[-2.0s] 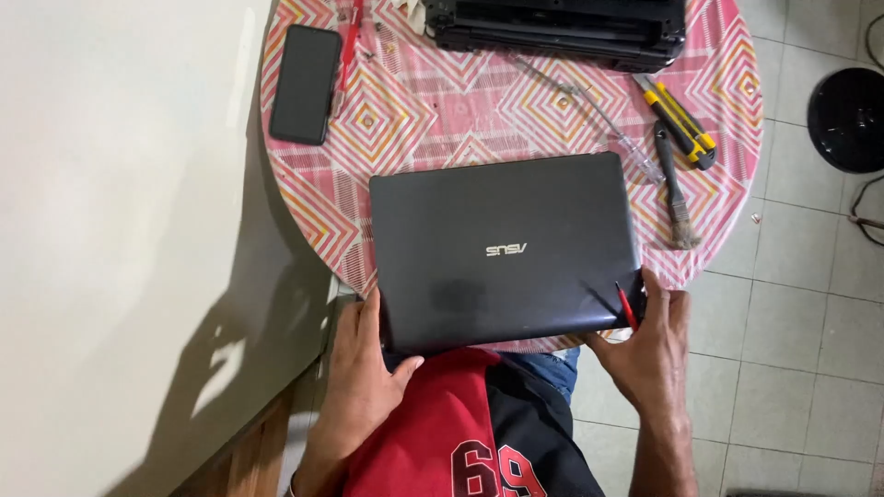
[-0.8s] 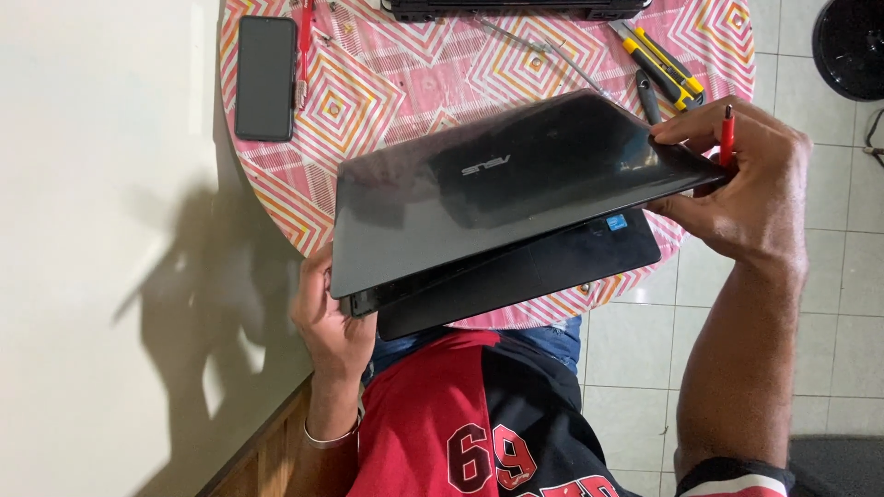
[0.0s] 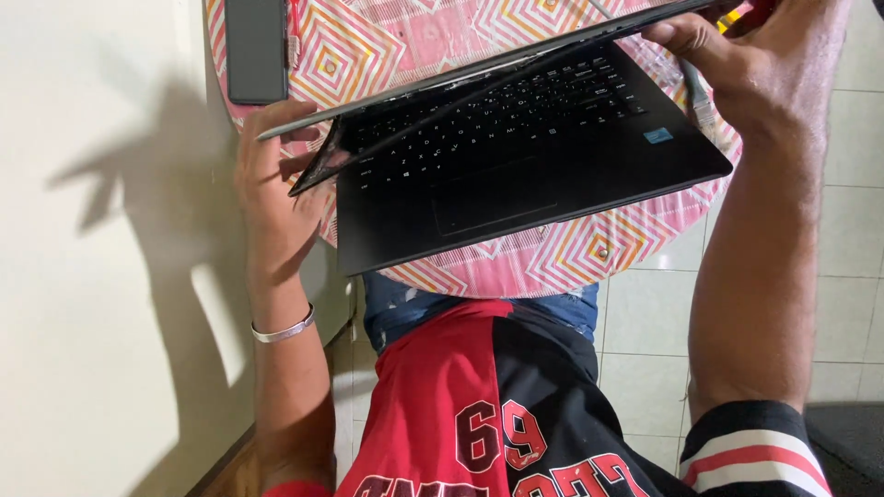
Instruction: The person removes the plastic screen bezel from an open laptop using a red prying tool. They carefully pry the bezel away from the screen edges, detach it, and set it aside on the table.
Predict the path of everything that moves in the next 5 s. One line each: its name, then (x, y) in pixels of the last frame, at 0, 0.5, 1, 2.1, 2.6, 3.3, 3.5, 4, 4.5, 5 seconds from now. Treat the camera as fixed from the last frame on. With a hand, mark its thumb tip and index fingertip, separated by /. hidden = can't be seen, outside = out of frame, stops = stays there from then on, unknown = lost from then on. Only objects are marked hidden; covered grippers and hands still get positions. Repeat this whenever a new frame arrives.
black ASUS laptop: (504, 145) (508, 134) (511, 137) (476, 116) (472, 97) (470, 89) (477, 91) (487, 86) (488, 94) (484, 99)
black plastic screen bezel: (490, 91) (490, 79) (507, 103) (432, 6) outside outside outside outside outside outside
red screwdriver prying tool: (755, 37) (737, 5) (729, 37) (695, 185) (666, 194) (663, 197) (665, 201) (668, 203) (672, 202) (675, 204)
left hand: (341, 149)/(315, 111) (344, 122)/(349, 106) (333, 126)/(351, 111) (322, 80)/(325, 114) (324, 61)/(317, 113) (309, 40)/(276, 39) (327, 49)/(282, 36) (288, 0)/outside outside (297, 10)/outside
right hand: (645, 12)/outside (651, 5)/outside (665, 56)/(674, 6) (619, 215)/(644, 164) (607, 217)/(639, 176) (611, 216)/(634, 179) (604, 221)/(638, 174) (611, 217)/(643, 174) stops

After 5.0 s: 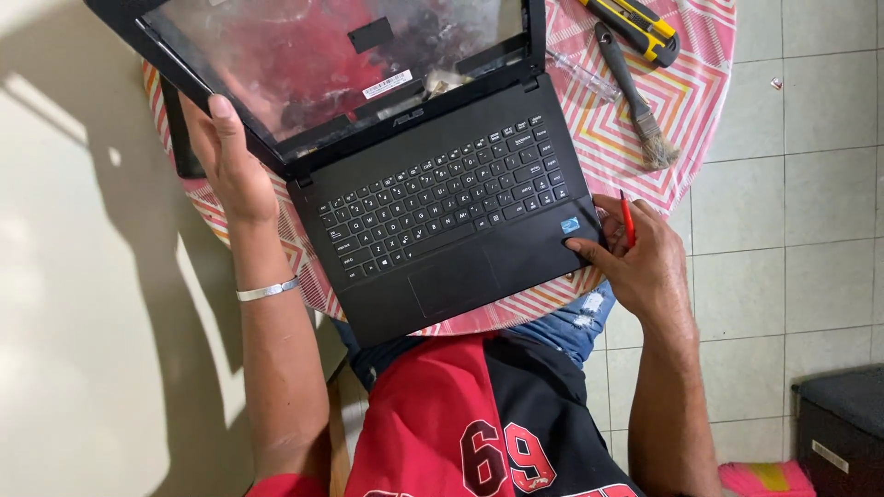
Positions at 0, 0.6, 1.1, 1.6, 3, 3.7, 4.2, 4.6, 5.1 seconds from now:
black ASUS laptop: (418, 152) (426, 144) (431, 138) (420, 147) (414, 157) (414, 149) (414, 141) (412, 134) (412, 134)
black plastic screen bezel: (345, 48) (363, 38) (382, 16) (386, 35) (390, 73) (389, 59) (396, 58) (459, 166) (465, 230)
red screwdriver prying tool: (628, 224) (625, 218) (628, 32) outside outside outside outside (660, 102) (660, 225)
left hand: (214, 100)/(187, 55) (228, 147)/(246, 159) (224, 136)/(238, 123) (172, 122)/(194, 136) (115, 126)/(84, 123) (130, 122)/(73, 97) (190, 122)/(127, 100) (263, 210)/(274, 226) (303, 227)/(286, 205)
right hand: (569, 242)/(597, 200) (575, 237)/(592, 201) (577, 36)/outside outside outside outside outside (565, 80)/(572, 64) (624, 216)/(650, 159)

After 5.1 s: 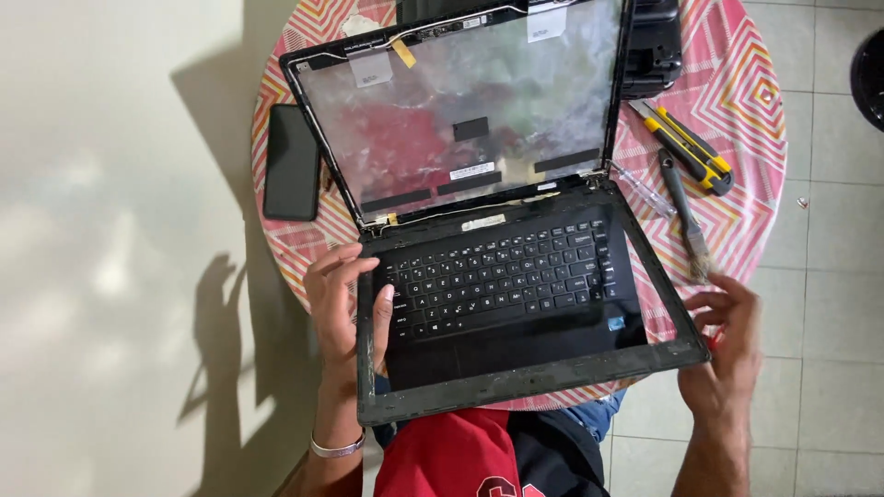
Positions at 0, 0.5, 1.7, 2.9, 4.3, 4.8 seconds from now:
red screwdriver prying tool: (710, 340) hidden hidden (652, 302) stops
black-handled paintbrush: (685, 218) (733, 210) (602, 191) (361, 194) (582, 197) (739, 255)
left hand: (389, 288)/(378, 266) (400, 277)/(383, 256) (344, 193)/(350, 180) (345, 197)/(345, 180) (353, 193)/(355, 186) (352, 193)/(352, 182)
right hand: (678, 326)/(709, 279) (665, 269)/(665, 237) (589, 174)/(581, 162) (353, 197)/(339, 203) (574, 211)/(564, 213) (736, 245)/(735, 239)

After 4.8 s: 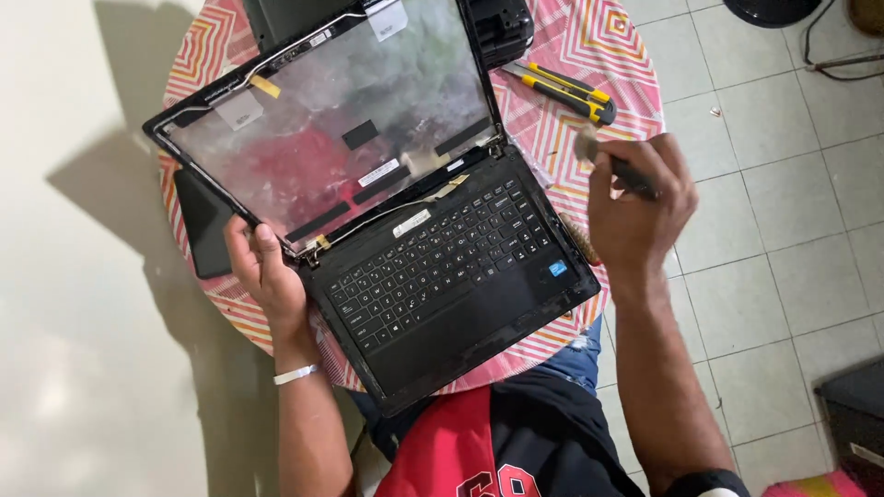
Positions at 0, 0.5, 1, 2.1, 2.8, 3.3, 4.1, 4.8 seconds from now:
black plastic screen bezel: (445, 279) (445, 279) (445, 279) (445, 279) (444, 283) (447, 283) (345, 114) (360, 105)
black-handled paintbrush: (617, 166) (333, 208) (211, 194) (596, 64) (536, 183) stops
left hand: (263, 229)/(262, 219) (263, 236)/(266, 222) (245, 240)/(246, 213) (255, 231)/(257, 217) (297, 312)/(295, 305) (322, 345)/(305, 330) (250, 236)/(214, 223) (268, 246)/(266, 253)
right hand: (606, 157)/(600, 151) (333, 198)/(321, 197) (236, 194)/(218, 185) (591, 49)/(570, 42) (571, 251)/(571, 227) (545, 234)/(555, 218) (470, 65)/(465, 28) (493, 119)/(492, 51)

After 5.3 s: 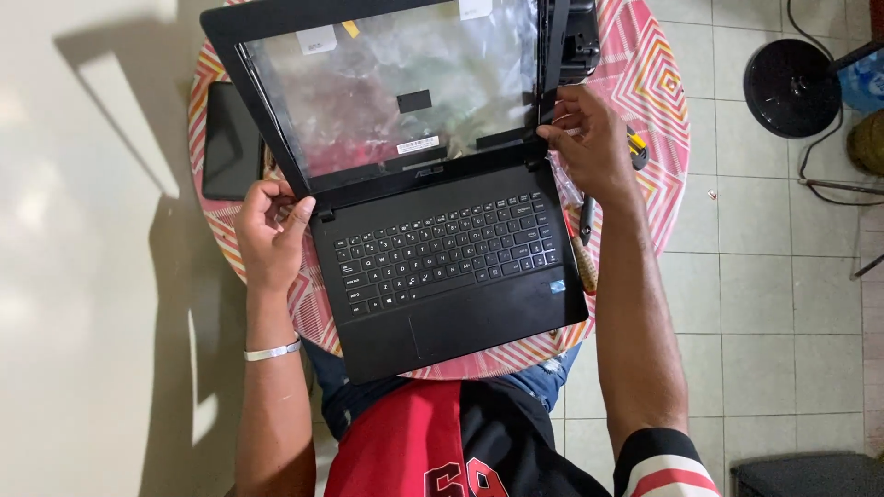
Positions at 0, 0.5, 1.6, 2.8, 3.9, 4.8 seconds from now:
black plastic screen bezel: (403, 90) (403, 89) (390, 69) (385, 69) (400, 83) (423, 116)
left hand: (309, 198)/(293, 197) (300, 187)/(300, 192) (292, 190)/(292, 192) (294, 199)/(291, 198) (301, 207)/(291, 218) (311, 206)/(295, 209)
right hand: (539, 130)/(553, 98) (539, 114)/(549, 87) (537, 130)/(547, 91) (532, 136)/(547, 108) (534, 135)/(548, 108) (532, 147)/(545, 118)

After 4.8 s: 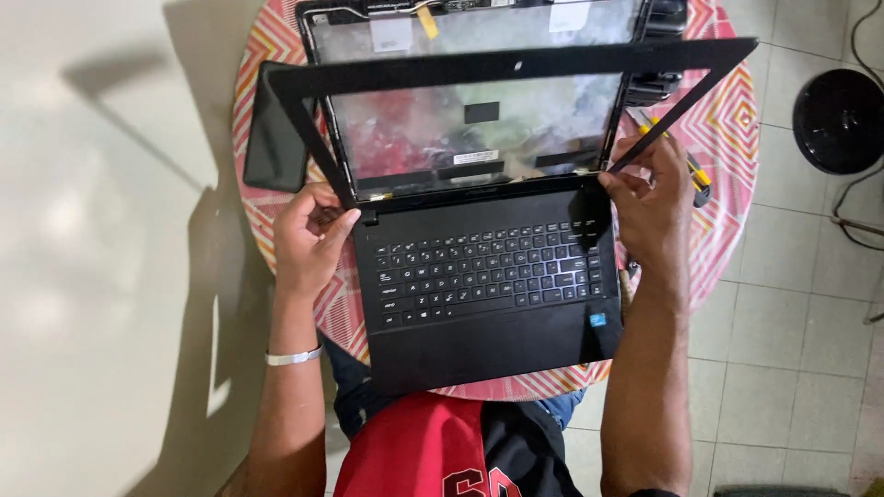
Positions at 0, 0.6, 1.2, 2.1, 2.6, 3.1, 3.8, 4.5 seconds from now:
black ASUS laptop: (483, 204) (483, 204) (483, 204) (483, 204) (490, 223) (492, 233) (491, 242) (487, 224)
black plastic screen bezel: (495, 135) (474, 108) (474, 106) (483, 114) (503, 144) (514, 166) (520, 180) (494, 148)
left hand: (355, 209)/(337, 209) (354, 206)/(339, 207) (352, 200)/(324, 157) (360, 189)/(308, 123) (357, 191)/(347, 177) (364, 207)/(350, 197) (373, 213)/(362, 206) (382, 212)/(363, 195)
right hand: (597, 175)/(618, 148) (610, 157)/(621, 137) (610, 167)/(629, 131) (596, 146)/(642, 83) (710, 107)/(666, 108) (717, 151)/(674, 117) (637, 183)/(650, 153) (593, 176)/(613, 169)

